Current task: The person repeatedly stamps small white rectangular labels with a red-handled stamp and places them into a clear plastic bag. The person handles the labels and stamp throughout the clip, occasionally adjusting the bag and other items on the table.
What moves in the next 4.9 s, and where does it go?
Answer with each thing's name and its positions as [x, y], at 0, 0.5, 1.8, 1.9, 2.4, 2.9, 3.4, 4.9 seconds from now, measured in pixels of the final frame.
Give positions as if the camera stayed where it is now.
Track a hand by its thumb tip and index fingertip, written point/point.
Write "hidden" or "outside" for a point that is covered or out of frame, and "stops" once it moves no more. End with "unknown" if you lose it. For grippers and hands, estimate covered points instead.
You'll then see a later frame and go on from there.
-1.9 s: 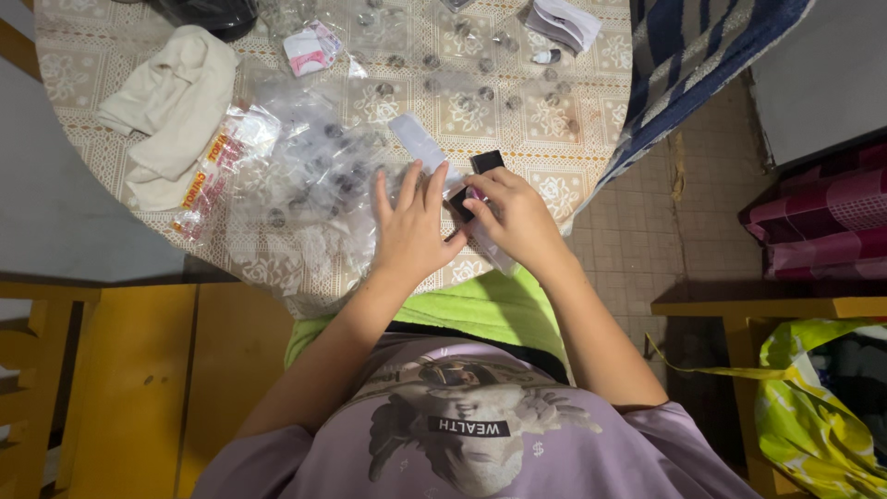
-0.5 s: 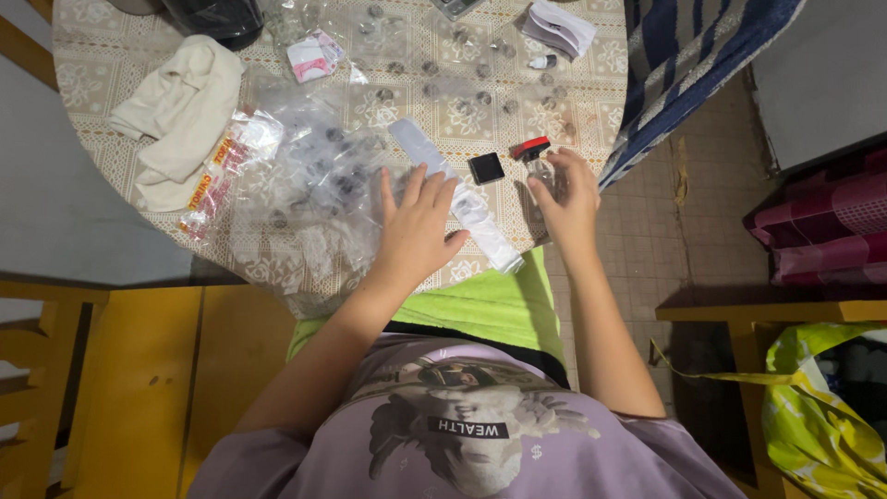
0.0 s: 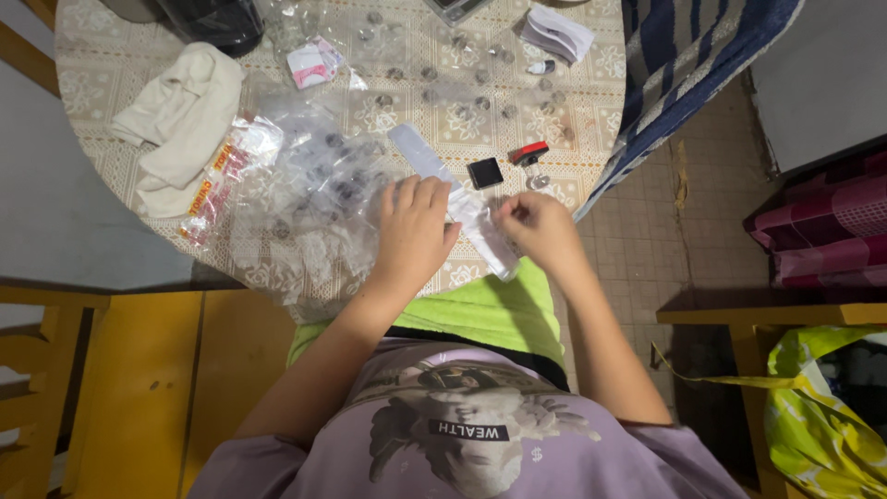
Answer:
red stamp with clear knob handle: [531, 162] [531, 162] [531, 162] [531, 162] [555, 168] [485, 202] [464, 207] [532, 167]
clear narrow plastic sleeve: [464, 202] [456, 72] hidden hidden hidden hidden hidden hidden
left hand: [457, 225]/[446, 182] [428, 111]/[421, 93] [454, 203]/[449, 171] [459, 221]/[444, 186] [465, 230]/[441, 193] [466, 233]/[436, 175] [464, 242]/[436, 174] [447, 192]/[447, 174]
right hand: [497, 217]/[502, 215] [517, 19]/[513, 30] [553, 179]/[572, 159] [538, 193]/[562, 171] [573, 190]/[563, 171] [503, 203]/[500, 182] [468, 213]/[466, 188] [528, 199]/[547, 186]

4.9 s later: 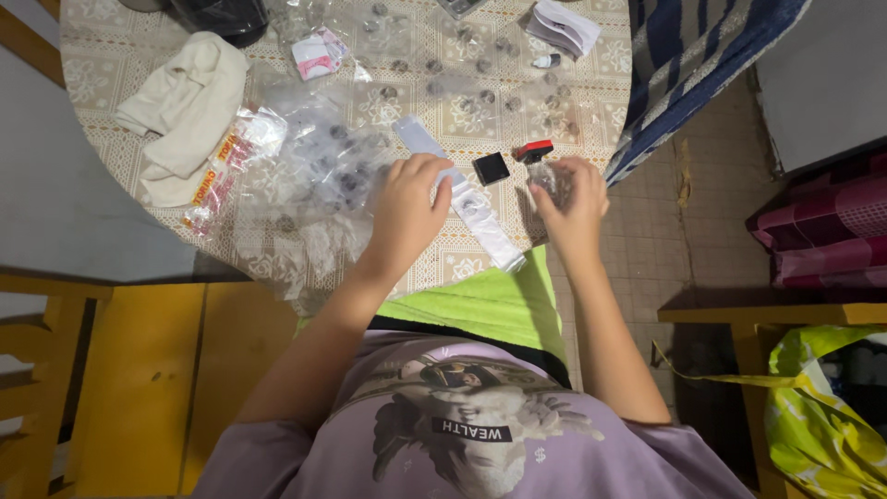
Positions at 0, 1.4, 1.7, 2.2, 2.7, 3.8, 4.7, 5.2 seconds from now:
clear narrow plastic sleeve: [462, 195] [462, 195] [467, 195] [469, 195] [474, 167] [475, 52] outside hidden
left hand: [449, 182]/[449, 163] [478, 224]/[463, 154] [475, 224]/[462, 155] [474, 227]/[463, 155] [471, 229]/[464, 135] [452, 89]/[447, 76] [412, 36]/outside [425, 53]/[421, 18]
right hand: [530, 190]/[549, 178] [483, 228]/[503, 218] [485, 223]/[506, 221] [495, 217]/[501, 215] [496, 160]/[501, 168] [519, 1]/[517, 8] outside outside

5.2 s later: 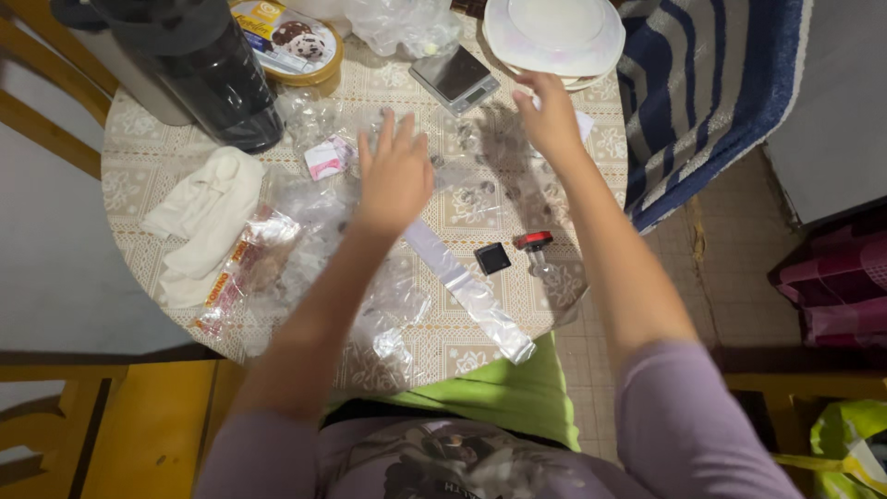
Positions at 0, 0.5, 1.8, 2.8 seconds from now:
red stamp with clear knob handle: [535, 248] [535, 248] [485, 292] [473, 302]
left hand: [425, 168]/[421, 139] [464, 309]/[450, 276] [471, 321]/[444, 264] [471, 328]/[446, 263]
right hand: [517, 99]/[521, 84] [537, 278]/[556, 257] [487, 298]/[485, 275] [475, 307]/[471, 286]

